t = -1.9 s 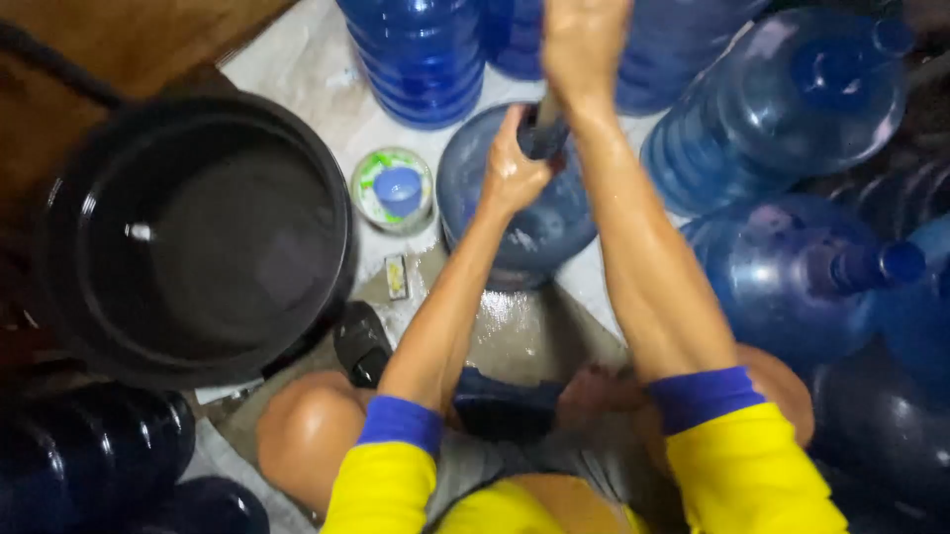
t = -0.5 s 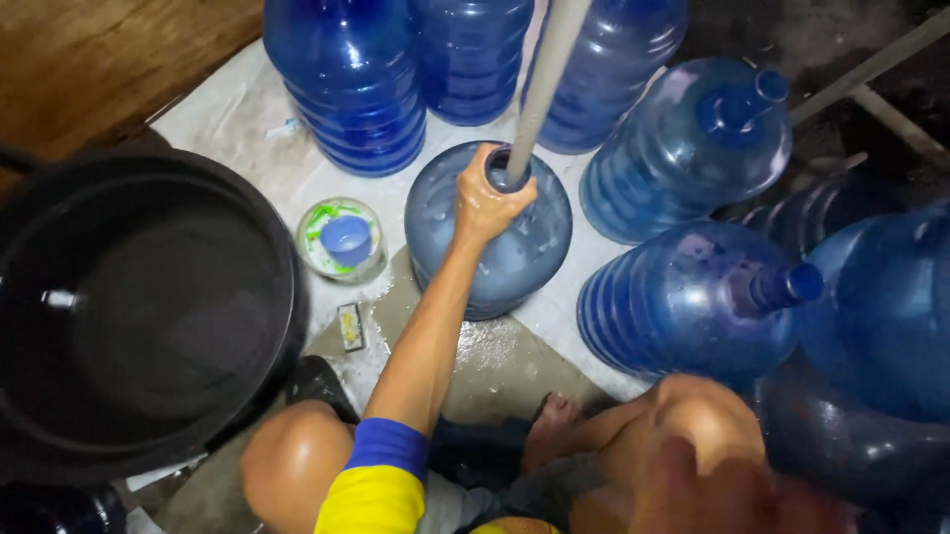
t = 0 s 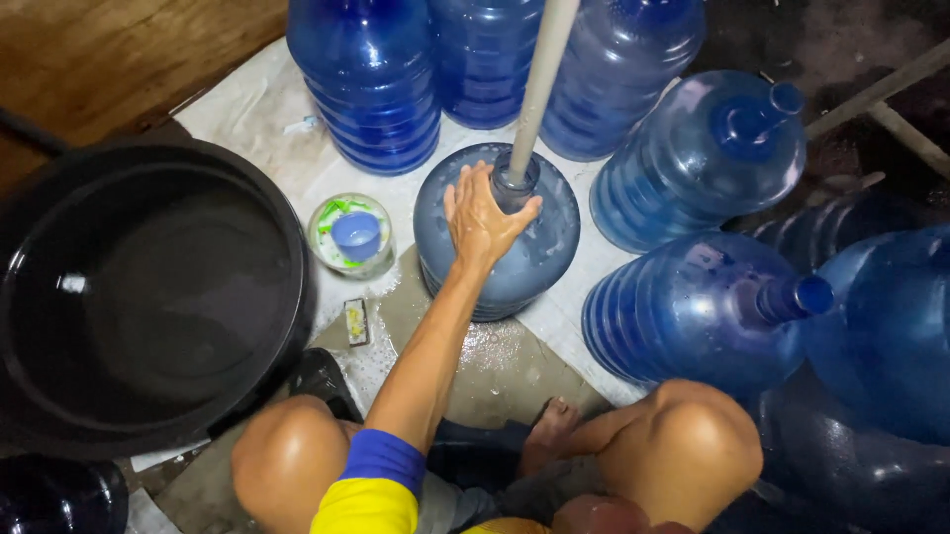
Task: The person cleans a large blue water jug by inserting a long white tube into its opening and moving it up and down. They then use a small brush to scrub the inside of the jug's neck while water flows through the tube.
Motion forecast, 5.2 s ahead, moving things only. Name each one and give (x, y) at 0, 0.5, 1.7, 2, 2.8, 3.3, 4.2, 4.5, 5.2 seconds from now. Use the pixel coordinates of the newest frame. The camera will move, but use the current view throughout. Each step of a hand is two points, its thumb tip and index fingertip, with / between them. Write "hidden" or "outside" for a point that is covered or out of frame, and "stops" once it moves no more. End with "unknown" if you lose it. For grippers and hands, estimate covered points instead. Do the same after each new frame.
blue water jug with red Vit label: (496, 234) (494, 237) (474, 212) (474, 217) (459, 224) (495, 242) (500, 244) (494, 239) (491, 237)
small blue plastic cup: (356, 234) (356, 234) (361, 229) (305, 186) (271, 241) (515, 64) (486, 64) (489, 65) (517, 58)
left hand: (539, 202)/(490, 170) (538, 204)/(490, 170) (341, 231)/(326, 224) (277, 203)/(274, 174) (273, 257)/(269, 248) (478, 30)/(471, 13) (492, 73)/(454, 52) (476, 105)/(449, 75) (477, 65)/(470, 59)

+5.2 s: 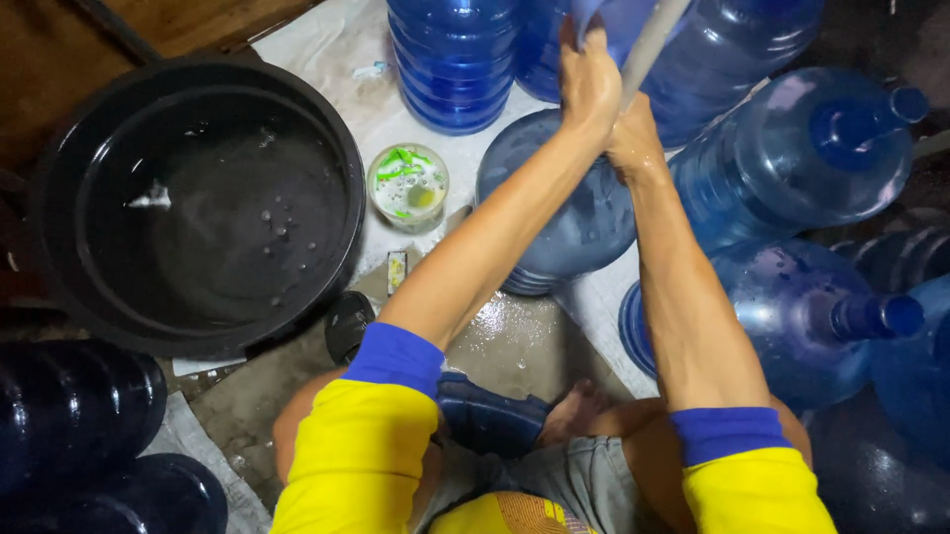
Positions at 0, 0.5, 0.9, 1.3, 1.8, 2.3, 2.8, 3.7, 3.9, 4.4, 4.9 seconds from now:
blue water jug with red Vit label: (561, 205) (552, 201) (542, 201) (559, 227) (561, 186) (533, 212) (533, 180) (542, 174) (542, 176) (551, 185) (554, 180)
long white tube brush: (647, 47) (647, 47) (647, 47) (432, 121) (373, 320) (443, 351) (464, 350) (487, 329) (497, 335) (490, 354) (492, 343)
small blue plastic cup: (620, 22) (276, 96) (186, 239) stops
left hand: (590, 16)/(577, 13) (283, 116)/(283, 127) (414, 55)/(394, 10) (522, 204)/(518, 214) (470, 272)/(437, 268) (453, 339)/(432, 337) (468, 323)/(476, 330) (482, 328)/(482, 367) (482, 337)/(488, 374) (498, 347)/(497, 377) (478, 355)/(483, 395)
right hand: (579, 102)/(590, 102) (558, 139)/(586, 132) (510, 152)/(542, 122) (495, 207)/(530, 181) (471, 243)/(478, 209) (456, 305)/(447, 294) (469, 296)/(462, 299) (484, 285)/(479, 285) (493, 285)/(485, 285) (495, 302)/(489, 297) (501, 288)/(492, 283)

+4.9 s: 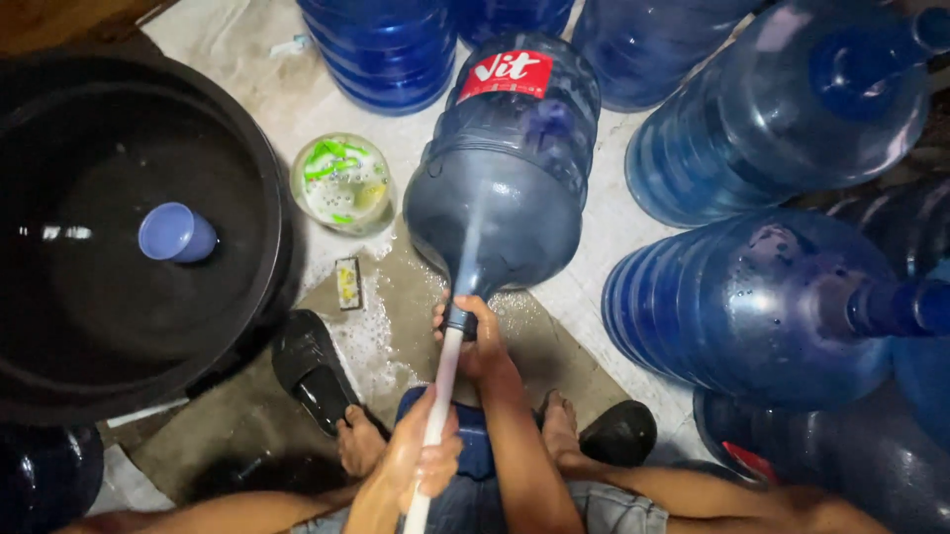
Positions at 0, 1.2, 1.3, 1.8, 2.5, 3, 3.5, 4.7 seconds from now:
blue water jug with red Vit label: (505, 166) (497, 168) (503, 166) (500, 164) (486, 159) (496, 156) (495, 158) (509, 157)
left hand: (434, 384)/(442, 432) (446, 391)/(435, 415) (427, 393)/(441, 443) (438, 396)/(442, 430) (431, 404)/(439, 452) (417, 408)/(426, 457) (377, 425)/(345, 418) (423, 405)/(393, 410)

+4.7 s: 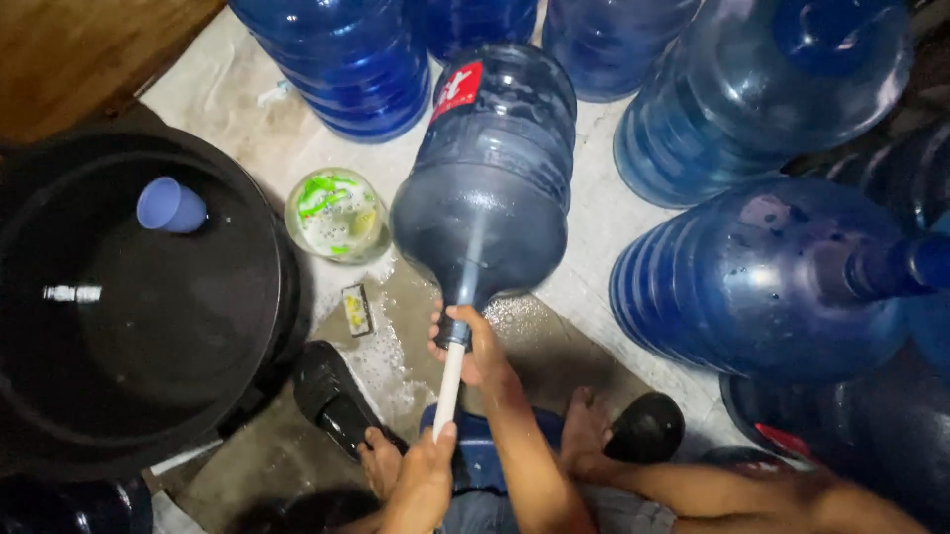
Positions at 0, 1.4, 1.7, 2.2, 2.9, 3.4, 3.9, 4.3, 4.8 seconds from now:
blue water jug with red Vit label: (487, 175) (492, 176) (485, 181) (481, 178) (491, 175) (498, 193) (473, 198) (474, 195) (489, 169)
left hand: (436, 428)/(409, 436) (447, 398)/(456, 442) (450, 393)/(435, 417) (446, 409)/(416, 382) (449, 390)/(438, 411) (448, 391)/(406, 433) (444, 399)/(442, 388) (450, 391)/(463, 429) (441, 418)/(452, 459)
right hand: (449, 317)/(440, 309) (454, 327)/(446, 320) (445, 330)/(439, 335) (433, 323)/(428, 331) (448, 328)/(444, 330) (453, 329)/(447, 322) (429, 336)/(447, 340) (449, 339)/(439, 330) (452, 315)/(444, 317)

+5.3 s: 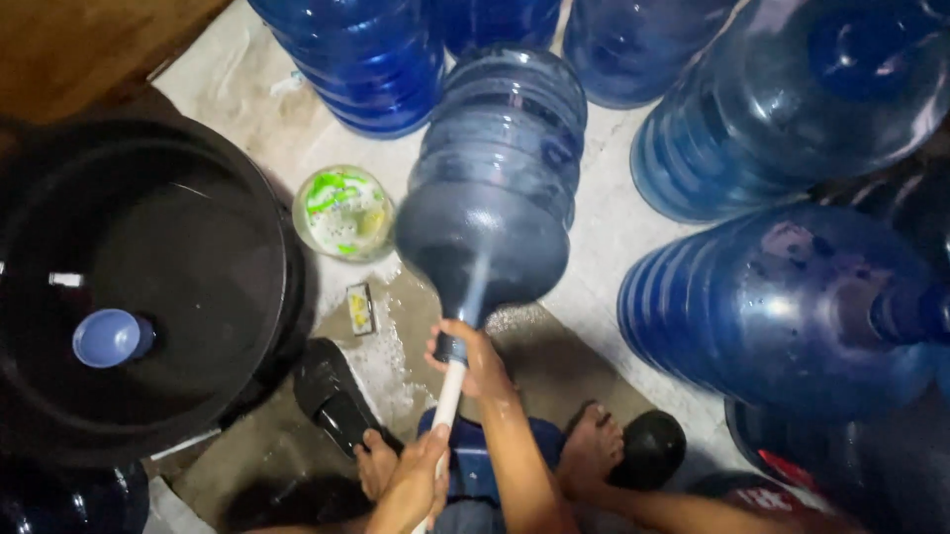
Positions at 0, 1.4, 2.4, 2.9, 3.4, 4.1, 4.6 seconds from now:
left hand: (436, 430)/(394, 446) (452, 397)/(452, 434) (435, 435)/(414, 475) (428, 437)/(407, 443) (433, 449)/(411, 484) (449, 409)/(440, 410) (459, 461)/(455, 451)

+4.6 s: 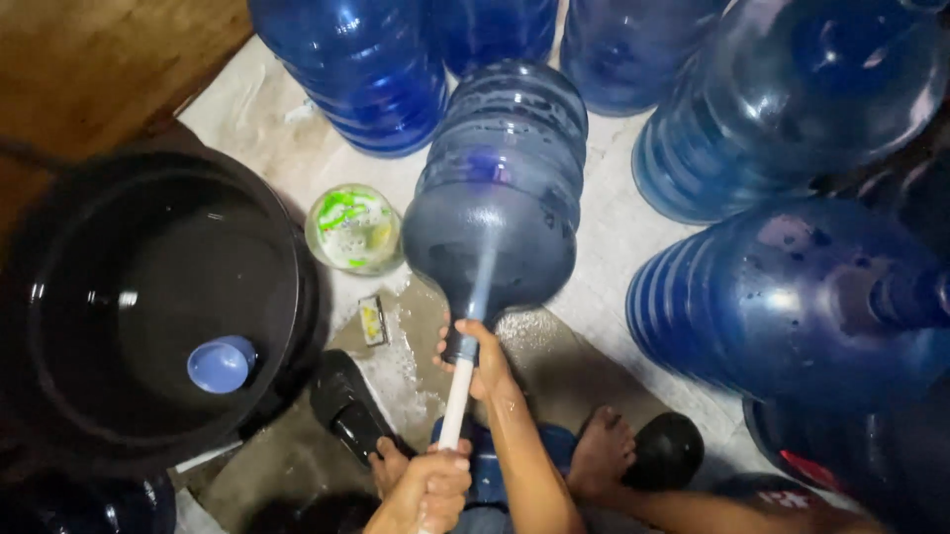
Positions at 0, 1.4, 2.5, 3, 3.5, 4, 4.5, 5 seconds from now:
blue water jug with red Vit label: (499, 190) (523, 184) (479, 199) (477, 203) (475, 209) (478, 220) (475, 195) (483, 194)
left hand: (467, 463)/(463, 454) (468, 458)/(450, 468) (461, 443)/(447, 451) (462, 445)/(448, 451) (468, 444)/(453, 454) (474, 445)/(468, 444) (468, 401)/(480, 435) (462, 413)/(476, 447)
right hand: (455, 328)/(446, 320) (462, 324)/(460, 328) (442, 352)/(459, 349) (442, 354)/(460, 349) (440, 352)/(450, 358) (448, 354)/(451, 353) (451, 325)/(452, 328) (443, 324)/(444, 327)

